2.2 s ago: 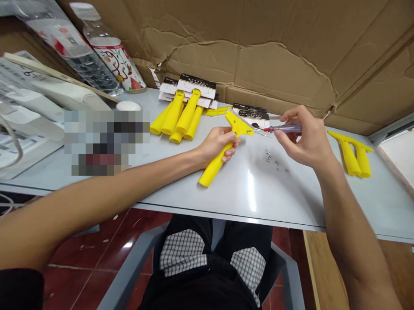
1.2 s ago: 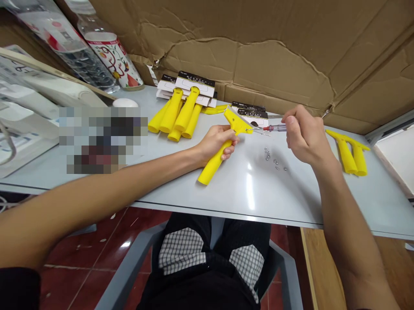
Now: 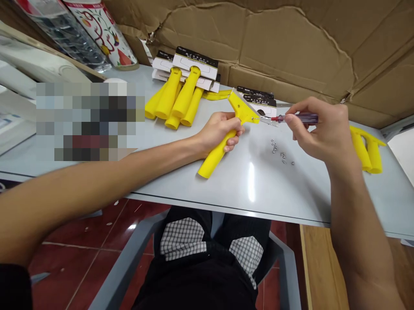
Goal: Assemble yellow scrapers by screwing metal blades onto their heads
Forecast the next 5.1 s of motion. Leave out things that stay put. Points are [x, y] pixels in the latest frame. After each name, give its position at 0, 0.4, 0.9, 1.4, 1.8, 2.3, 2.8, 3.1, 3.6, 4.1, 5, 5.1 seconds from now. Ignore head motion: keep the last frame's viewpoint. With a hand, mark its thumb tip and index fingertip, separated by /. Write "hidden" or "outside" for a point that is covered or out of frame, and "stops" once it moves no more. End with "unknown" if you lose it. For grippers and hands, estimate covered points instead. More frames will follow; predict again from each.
right hand: [285, 117]/[288, 122] [283, 117]/[289, 121] [281, 127]/[292, 110] [286, 123]/[290, 115] [283, 115]/[294, 118] [283, 114]/[296, 116] [282, 117]/[295, 117] [287, 112]/[299, 118] [282, 116]/[296, 117] [283, 113]/[298, 120] [286, 127]/[287, 127] [285, 130]/[284, 128]

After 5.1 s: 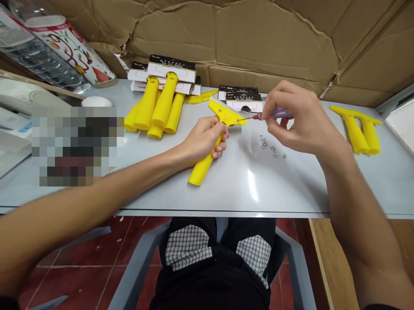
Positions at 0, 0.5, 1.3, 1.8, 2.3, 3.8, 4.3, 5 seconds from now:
right hand: [268, 122]/[265, 121] [266, 109]/[272, 115] [266, 111]/[269, 109] [274, 101]/[275, 107] [269, 113]/[273, 104] [264, 117]/[271, 107] [258, 110]/[277, 113] [262, 115]/[264, 109]

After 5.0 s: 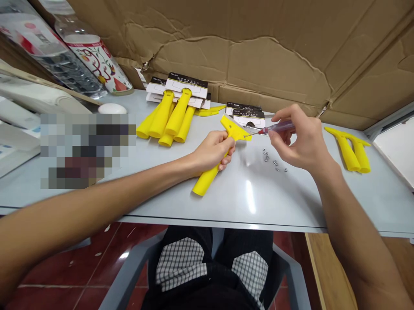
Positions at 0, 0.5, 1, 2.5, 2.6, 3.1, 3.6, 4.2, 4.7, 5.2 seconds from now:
yellow scraper with metal blade: [221, 155] [222, 156] [222, 155] [221, 155] [221, 155] [222, 155] [223, 156] [228, 150] [225, 147] [225, 145]
screwdriver with purple and red handle: [273, 128] [273, 129] [274, 130] [272, 131] [272, 131] [272, 133] [276, 143] [282, 137] [269, 134] hidden
left hand: [234, 144]/[233, 146] [234, 145]/[233, 146] [235, 145]/[233, 146] [236, 146]/[233, 147] [236, 145]/[233, 147] [237, 146]/[233, 147] [237, 145]/[235, 150] [237, 135]/[239, 127] [246, 141]/[239, 132] [244, 142]/[241, 132]
right hand: [268, 133]/[270, 128] [273, 137]/[272, 124] [272, 123]/[279, 131] [267, 132]/[274, 131] [266, 135]/[272, 130] [266, 136]/[270, 136] [275, 147]/[266, 146] [282, 142]/[278, 139] [267, 147]/[260, 148] [269, 149]/[263, 152]

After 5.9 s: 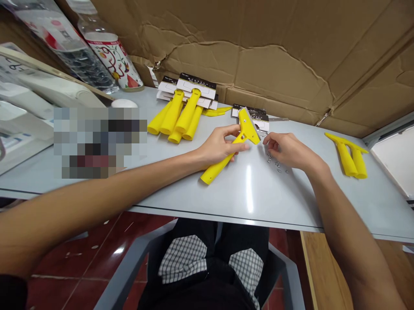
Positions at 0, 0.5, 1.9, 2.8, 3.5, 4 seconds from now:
small metal screw: [264, 142] [261, 140] [257, 134] hidden hidden hidden
left hand: [253, 148]/[254, 136] [254, 153]/[254, 145] [247, 144]/[242, 126] [236, 147]/[253, 139] [248, 132]/[250, 122] [250, 139]/[250, 127]
right hand: [271, 151]/[264, 147] [264, 140]/[267, 138] [269, 132]/[269, 129] [256, 139]/[256, 134] [273, 148]/[270, 149] [272, 162]/[269, 161]

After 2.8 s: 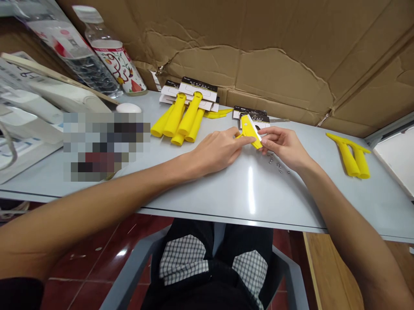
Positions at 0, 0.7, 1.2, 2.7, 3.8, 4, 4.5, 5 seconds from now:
yellow scraper with metal blade: [238, 143] [238, 144] [240, 147] [241, 157] [239, 149] [237, 145] stops
screwdriver with purple and red handle: [275, 139] [275, 139] [275, 139] [275, 139] [275, 139] [275, 139] [284, 144] [287, 131]
left hand: [237, 148]/[255, 140] [249, 134]/[251, 123] [251, 140]/[251, 128] [257, 152]/[257, 142] [254, 141]/[252, 132] [247, 134]/[245, 125] stops
right hand: [257, 140]/[257, 135] [274, 149]/[272, 149] [274, 162]/[270, 162] [261, 140]/[262, 138] [264, 139]/[267, 131] [277, 135]/[280, 131] [290, 150]/[288, 147] [286, 138]/[285, 135]

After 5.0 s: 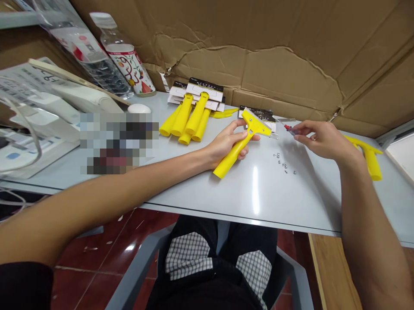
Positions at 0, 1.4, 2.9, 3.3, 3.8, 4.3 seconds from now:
yellow scraper with metal blade: [242, 143] [239, 147] [243, 148] [238, 144] [178, 151] hidden
screwdriver with purple and red handle: [294, 130] [283, 130] [286, 127] [287, 125] [291, 122] [293, 122]
yellow scraper with packaging card: [198, 111] [198, 111] [198, 111] [198, 111] [201, 108] [220, 134]
yellow scraper with packaging card: [183, 113] [183, 113] [183, 113] [183, 113] [183, 101] [177, 104]
left hand: [252, 133]/[250, 124] [252, 136]/[247, 127] [253, 137]/[251, 127] [249, 133]/[248, 122] [191, 140]/[185, 124] unknown
right hand: [292, 137]/[291, 135] [285, 135]/[279, 131] [290, 130]/[279, 127] [292, 128]/[280, 124] [295, 123]/[283, 121] [296, 124]/[284, 120]

